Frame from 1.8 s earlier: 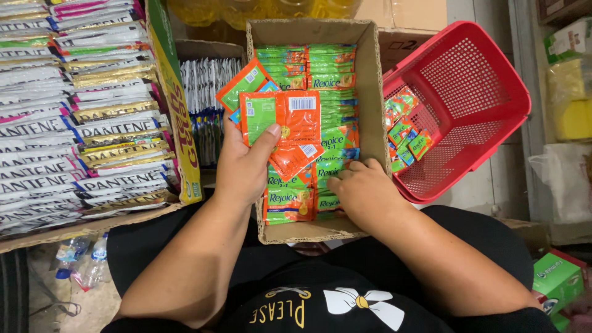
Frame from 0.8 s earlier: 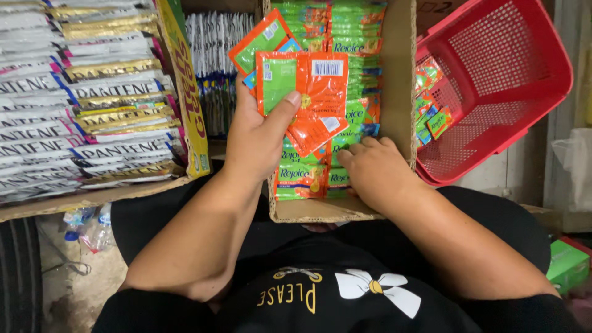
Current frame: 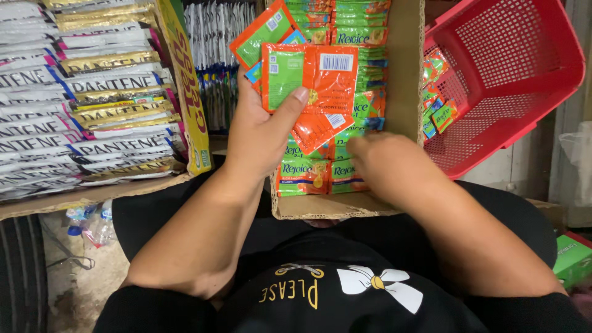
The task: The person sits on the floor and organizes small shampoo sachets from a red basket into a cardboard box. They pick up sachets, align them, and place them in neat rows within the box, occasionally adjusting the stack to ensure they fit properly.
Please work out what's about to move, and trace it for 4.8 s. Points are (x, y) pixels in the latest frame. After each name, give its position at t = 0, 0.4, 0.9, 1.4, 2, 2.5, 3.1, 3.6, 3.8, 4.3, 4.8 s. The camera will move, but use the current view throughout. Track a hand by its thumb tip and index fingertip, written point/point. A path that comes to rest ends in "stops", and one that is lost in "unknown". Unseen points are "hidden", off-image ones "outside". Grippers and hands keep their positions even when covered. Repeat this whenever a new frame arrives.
small bunch of orange and green sachets: (298, 79) (323, 96) (257, 70) (242, 68) (248, 72) (249, 72) (254, 73) (280, 75) (297, 83) (240, 67) (233, 68)
green and orange Rejoice sachet: (309, 79) (341, 101) (363, 95) (298, 179) (290, 175) (292, 170) (296, 160) (296, 178) (296, 178) (296, 178) hidden
green and orange Rejoice sachet: hidden hidden (275, 89) (262, 76) (268, 80) (269, 79) (274, 80) (297, 93) (312, 104) (344, 115) (303, 172)
blue and green Rejoice sachet: hidden hidden hidden hidden hidden hidden hidden (262, 60) (286, 73) (256, 74) (248, 74)
left hand: (300, 93)/(276, 55) (329, 117)/(310, 63) (271, 79)/(244, 40) (247, 70)/(232, 46) (254, 73)/(230, 49) (256, 71)/(236, 49) (260, 73)/(236, 47) (287, 88)/(254, 50) (310, 104)/(279, 56) (247, 81)/(221, 49) (240, 79)/(213, 45)
right hand: (353, 163)/(357, 151) (384, 121)/(374, 110) (401, 107)/(406, 103) (328, 179)/(326, 164) (311, 194)/(295, 174) (311, 201)/(298, 189) (311, 198)/(296, 179) (341, 148)/(347, 123) (332, 147)/(326, 143) (374, 125)/(381, 119) (324, 179)/(316, 173)

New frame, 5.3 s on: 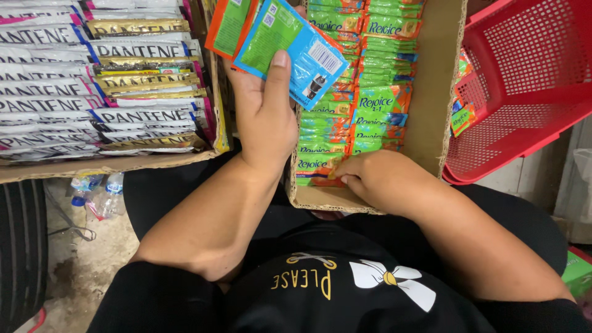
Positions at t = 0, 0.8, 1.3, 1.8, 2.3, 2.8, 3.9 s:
small bunch of orange and green sachets: (276, 46) (316, 55) (347, 66) (324, 53) (312, 44) (300, 47) (369, 89)
blue and green Rejoice sachet: (291, 54) (330, 74) (363, 102) (426, 92) (355, 115) (323, 170) (321, 176)
green and orange Rejoice sachet: hidden hidden hidden (335, 64) (321, 59) (312, 53) (371, 111)
left hand: (284, 59)/(258, 23) (323, 70)/(311, 34) (364, 103)/(354, 47) (325, 69)/(316, 29) (326, 73)/(308, 35) (304, 62)/(286, 31) (350, 104)/(374, 70)
right hand: (344, 179)/(336, 175) (346, 171)/(332, 155) (388, 134)/(392, 122) (439, 116)/(447, 106) (386, 126)/(386, 112) (348, 162)/(342, 157) (369, 138)/(385, 104)

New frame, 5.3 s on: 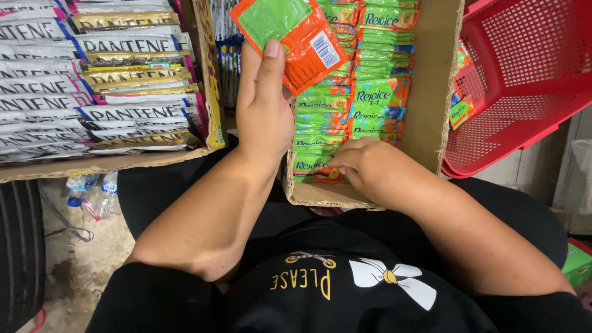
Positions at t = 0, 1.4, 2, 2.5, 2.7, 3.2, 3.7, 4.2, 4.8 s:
small bunch of orange and green sachets: (291, 39) (354, 123) (318, 165) (319, 166) (315, 172) (317, 164) stops
cardboard box of Rejoice sachets: (370, 76) (370, 76) (370, 76) (370, 76) (370, 76) (370, 76) (370, 76) (367, 73) (347, 58)
thick bunch of orange and green sachets: hidden hidden hidden hidden hidden hidden hidden (468, 102) (411, 123)
left hand: (270, 51)/(281, 29) (332, 88)/(341, 84) (256, 33)/(282, 20) (244, 31)/(268, 15) (244, 30)/(267, 14) (247, 30)/(269, 14) (264, 28)/(284, 14) (326, 41)/outside (302, 61)/(295, 24)
right hand: (345, 171)/(332, 165) (371, 136)/(374, 117) (325, 176)/(325, 145) (320, 163)/(321, 139) (317, 174)/(317, 148) (318, 153)/(310, 98) (318, 171)/(319, 96) (497, 94)/(512, 76) (418, 128)/(414, 98)

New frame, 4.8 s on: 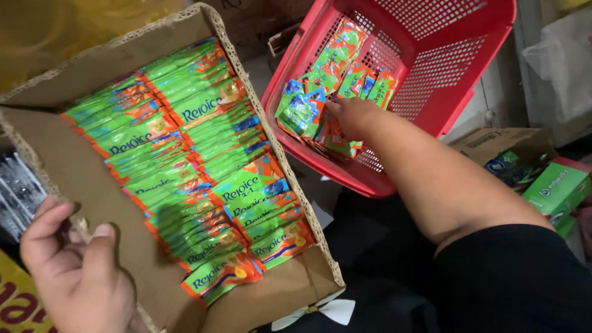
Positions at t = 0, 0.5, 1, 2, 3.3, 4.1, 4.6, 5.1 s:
cardboard box of Rejoice sachets: (176, 176) (177, 172) (180, 185) (198, 229) stops
thick bunch of orange and green sachets: (338, 134) (334, 132) (337, 130) (211, 274) (173, 222) (29, 274) (20, 282) (26, 286)
green and orange Rejoice 3-in-1 sachet: hidden hidden hidden hidden (196, 287) (217, 301) (233, 323) (247, 297)
green and orange Rejoice sachet: hidden hidden hidden hidden hidden (38, 286) (17, 291) (26, 295)
left hand: (107, 230)/(61, 209) (103, 229)/(65, 211) (97, 223)/(60, 209) outside/(107, 237) (178, 273)/(180, 222) (49, 332)/(33, 274) (21, 329)/(8, 282) (19, 330)/(14, 287)
right hand: (345, 140)/(328, 106) (342, 145)/(331, 119) (343, 138)/(340, 117) (232, 301)/(218, 210) (210, 260)/(213, 209) (283, 263)/(253, 278) (265, 298)/(249, 295) (281, 297)/(267, 287)

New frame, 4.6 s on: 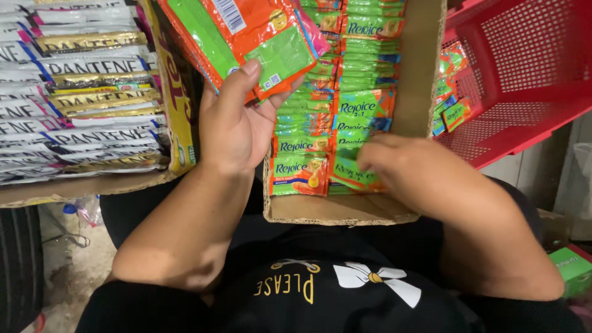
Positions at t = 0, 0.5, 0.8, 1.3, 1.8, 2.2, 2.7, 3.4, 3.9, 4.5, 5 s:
thick bunch of orange and green sachets: (248, 42) (252, 45) (256, 47) (255, 49) (259, 49) (256, 50) (255, 51) (259, 54) (330, 77) (316, 68) (266, 49)
green and orange Rejoice 3-in-1 sachet: (356, 170) (349, 174) (349, 172) (350, 162) (354, 169) (354, 169) (354, 169) (347, 161) (360, 169) stops
green and orange Rejoice sachet: (261, 39) (268, 43) (272, 44) (270, 46) (274, 45) (271, 47) (269, 48) (274, 49) (355, 91) (371, 119) (398, 115)
green and orange Rejoice 3-in-1 sachet: hidden hidden hidden hidden hidden hidden hidden hidden hidden (316, 65) (256, 49)
left hand: (248, 67)/(249, 33) (250, 66)/(256, 37) (253, 66)/(261, 37) (253, 65)/(260, 38) (256, 62)/(264, 31) (255, 61)/(263, 31) (252, 62)/(264, 36) (257, 68)/(261, 34) (321, 126)/(326, 77) (313, 102)/(325, 80) (266, 76)/(272, 45)
right hand: (379, 169)/(366, 163) (373, 188)/(357, 181) (367, 188)/(358, 183) (362, 181)/(361, 174) (375, 139)/(367, 73) (374, 132)/(370, 81) (375, 131)/(367, 87) (360, 172)/(365, 169) (410, 115)/(421, 90) (411, 122)/(399, 108) (425, 118)/(435, 101)

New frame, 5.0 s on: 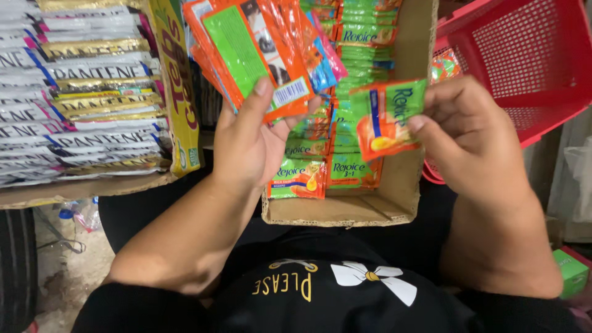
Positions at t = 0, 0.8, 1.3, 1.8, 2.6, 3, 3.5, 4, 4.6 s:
thick bunch of orange and green sachets: (261, 56) (278, 67) (331, 100) (289, 71) (298, 75) (319, 74) (287, 69) (292, 72) (324, 96)
green and orange Rejoice sachet: (388, 117) (348, 170) (350, 177) (350, 177) hidden hidden hidden hidden hidden
green and orange Rejoice 3-in-1 sachet: (252, 56) (275, 67) (349, 126) (397, 119) (348, 178) (348, 178) (348, 178) hidden hidden
green and orange Rejoice sachet: hidden hidden hidden (295, 66) (314, 76) (347, 117) (373, 143) (345, 177) (351, 177)
blue and green Rejoice sachet: hidden hidden hidden hidden (268, 62) (326, 67) (281, 63) (289, 63) (348, 106)
left hand: (261, 82)/(267, 52) (276, 87)/(285, 63) (338, 142)/(349, 102) (270, 91)/(286, 63) (285, 100)/(295, 69) (307, 107)/(325, 92) (270, 88)/(288, 66) (280, 92)/(296, 70) (332, 129)/(346, 98)
right hand: (415, 121)/(424, 104) (364, 168)/(354, 156) (366, 145)/(348, 137) (422, 118)/(437, 104) (363, 156)/(370, 146) (363, 145)/(347, 135) (406, 133)/(400, 121) (358, 182)/(355, 171) (372, 129)/(358, 122)

